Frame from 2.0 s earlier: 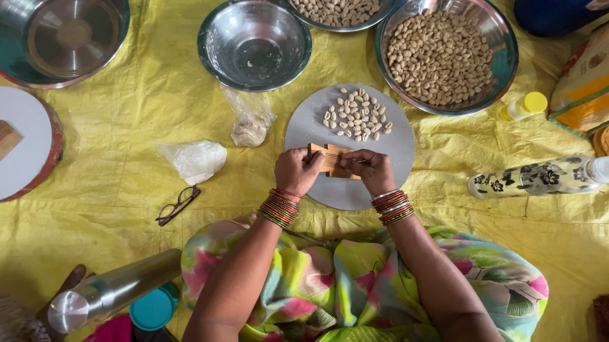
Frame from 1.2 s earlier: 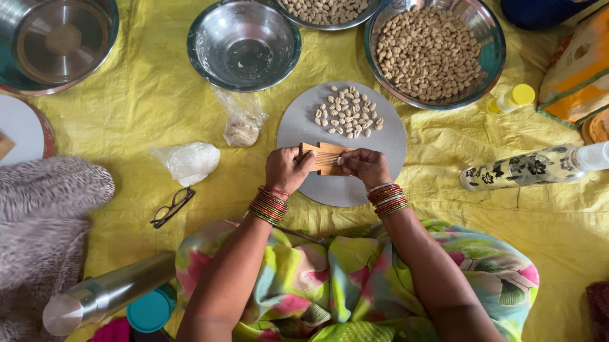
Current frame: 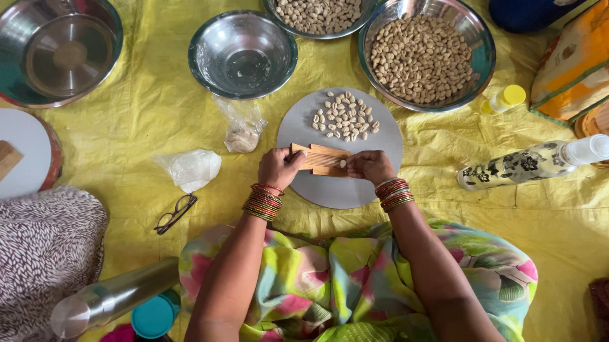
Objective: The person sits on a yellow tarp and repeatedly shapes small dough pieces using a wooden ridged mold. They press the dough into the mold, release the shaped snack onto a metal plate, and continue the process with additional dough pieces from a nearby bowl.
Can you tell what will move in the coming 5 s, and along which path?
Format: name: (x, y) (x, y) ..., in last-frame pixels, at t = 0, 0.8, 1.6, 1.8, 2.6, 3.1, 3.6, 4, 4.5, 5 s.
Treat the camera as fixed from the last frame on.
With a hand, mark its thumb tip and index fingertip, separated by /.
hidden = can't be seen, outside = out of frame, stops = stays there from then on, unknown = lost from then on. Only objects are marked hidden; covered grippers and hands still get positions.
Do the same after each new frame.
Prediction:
small dough piece: (343, 163) hidden (369, 136) stops
small dough piece: hidden hidden hidden hidden hidden (331, 167) (359, 139) (360, 142) (353, 140) (353, 143)
palm-sized dough lump: hidden hidden (312, 175) (318, 175) (316, 179) (318, 177) (304, 171) (296, 165) hidden hidden
left hand: (305, 153)/(300, 158) (296, 168)/(281, 171) (319, 158)/(322, 166) (321, 159)/(328, 169) (322, 163)/(322, 180) (326, 163)/(327, 172) (306, 164)/(305, 151) (302, 171)/(306, 149) (291, 159)/(299, 158) (285, 136)/(282, 157)
right hand: (354, 160)/(349, 161) (371, 150)/(371, 146) (322, 176)/(320, 160) (325, 175)/(320, 161) (326, 175)/(328, 167) (329, 170)/(329, 164) (362, 140)/(366, 131) (363, 141)/(359, 139) (357, 142)/(352, 135) (356, 145)/(356, 140)

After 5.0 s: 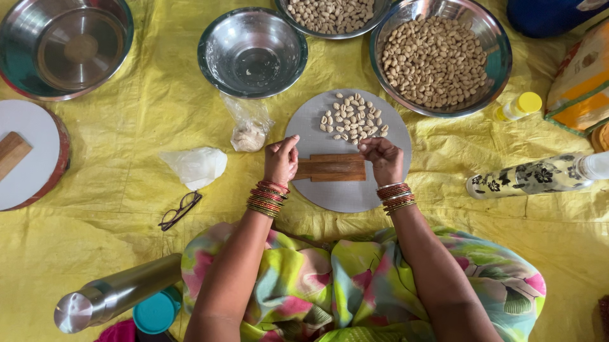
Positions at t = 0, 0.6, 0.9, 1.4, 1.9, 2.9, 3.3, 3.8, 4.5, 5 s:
small dough piece: (363, 146) (365, 145) (361, 146) (353, 156) (349, 155) (337, 163) (335, 163) (336, 164) (342, 165) (346, 164)
left hand: (295, 137)/(291, 158) (301, 161)/(292, 159) (299, 166)/(288, 157) (297, 158)/(283, 154) (312, 154)/(295, 166) stops
right hand: (366, 148)/(366, 143) (366, 144)/(363, 145) (359, 146)/(359, 151) (357, 158)/(354, 153) (358, 155)/(354, 152) (343, 163)/(339, 158) (339, 164)/(337, 160) (343, 165)/(341, 160) (348, 165)/(346, 162) (353, 165)/(351, 163)

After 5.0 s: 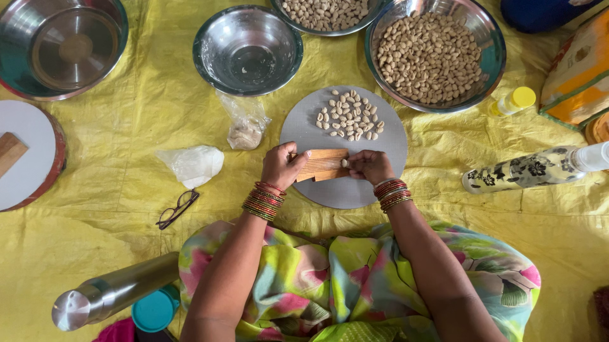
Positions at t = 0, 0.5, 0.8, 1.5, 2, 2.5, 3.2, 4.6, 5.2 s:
small dough piece: (344, 162) (346, 163) (350, 163) (365, 155) (366, 150) (366, 140) (366, 140) hidden hidden
palm-sized dough lump: hidden hidden hidden hidden hidden (311, 168) (324, 177) (306, 165) hidden
left hand: (309, 152)/(292, 163) (306, 151)/(290, 163) (302, 147)/(288, 162) (297, 162)/(284, 161) (298, 163)/(292, 159) (317, 148)/(321, 141) (329, 160)/(334, 176) (318, 165)/(317, 159) (318, 161)/(316, 156)
right hand: (351, 163)/(349, 161) (354, 162)/(350, 163) (354, 155)/(353, 159) (373, 151)/(370, 149) (378, 156)/(370, 155) (331, 169)/(336, 153) (335, 172)/(331, 166) (364, 150)/(359, 146) (357, 148)/(358, 144)

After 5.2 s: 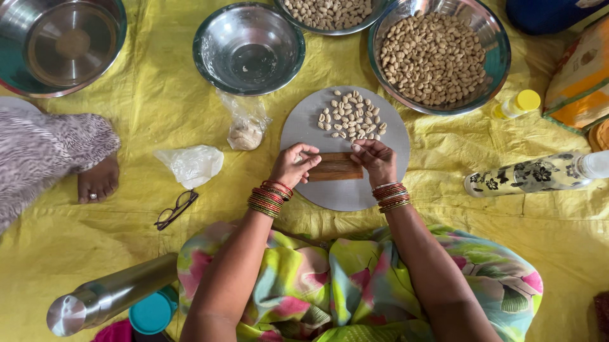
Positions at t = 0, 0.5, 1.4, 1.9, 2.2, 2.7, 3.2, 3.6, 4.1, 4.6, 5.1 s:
small dough piece: (356, 147) (361, 144) (354, 151) (355, 148) (356, 148) (356, 147) (348, 151) (324, 160) (328, 164) (336, 155) (345, 147)
left hand: (318, 160)/(316, 155) (313, 154)/(309, 159) (284, 157)/(285, 155) (289, 161)/(281, 154) (292, 161)/(280, 154) (314, 156)/(300, 162) (311, 161)/(284, 164) (320, 160)/(318, 166) (323, 164)/(322, 169) (320, 165)/(318, 175) (301, 153)/(303, 157)
right hand: (357, 147)/(358, 143) (361, 145)/(353, 146) (359, 147)/(354, 146) (356, 149)/(353, 144) (354, 147)/(349, 150) (357, 147)/(354, 146) (349, 152)/(347, 148) (336, 161)/(332, 158) (330, 168)/(327, 161) (330, 169)/(331, 163) (348, 150)/(345, 148)

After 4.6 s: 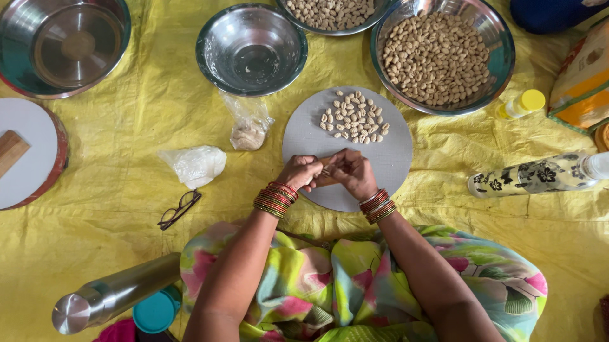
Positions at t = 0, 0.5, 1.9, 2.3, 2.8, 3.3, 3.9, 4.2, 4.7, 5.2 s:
small dough piece: (337, 156) (345, 148) (334, 160) (333, 161) (336, 162) (340, 162) (344, 163) (349, 163) (347, 163) (370, 145)
left hand: (321, 166)/(318, 176) (302, 154)/(303, 158) (310, 149)/(302, 164) (312, 152)/(306, 161) (310, 153)/(305, 161) (310, 155)/(304, 161) (308, 153)/(299, 163) (304, 152)/(289, 164) (291, 158)/(278, 162) (303, 159)/(294, 164)
right hand: (331, 170)/(332, 164) (349, 151)/(346, 149) (336, 163)/(335, 158) (338, 162)/(337, 157) (342, 162)/(341, 159) (348, 162)/(346, 160) (349, 162)/(349, 163) (356, 159)/(352, 160) (348, 169)/(345, 156) (376, 144)/(376, 147)

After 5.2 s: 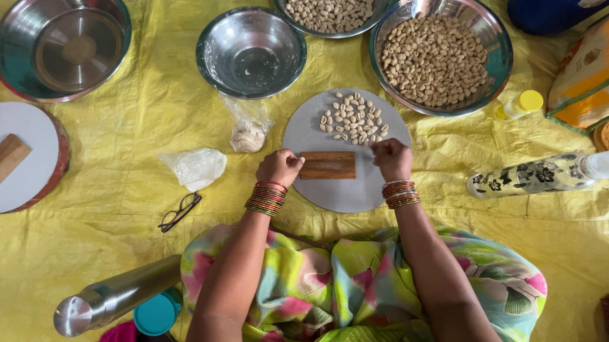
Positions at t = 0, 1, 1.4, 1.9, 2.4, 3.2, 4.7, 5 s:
palm-sized dough lump: hidden (321, 184) (323, 179) (308, 176) hidden hidden hidden hidden
left hand: (303, 160)/(295, 165) (332, 180)/(336, 155) (328, 163)/(333, 157) (311, 166)/(309, 147) (283, 131)/(291, 155) (299, 139)/(300, 163) (294, 149)/(287, 158) (289, 158)/(278, 160)
right hand: (376, 144)/(376, 147) (326, 183)/(321, 172) (339, 172)/(329, 165) (382, 142)/(377, 141) (375, 144)/(373, 140) (368, 145)/(366, 145) (371, 144)/(371, 139) (370, 145)/(371, 140)

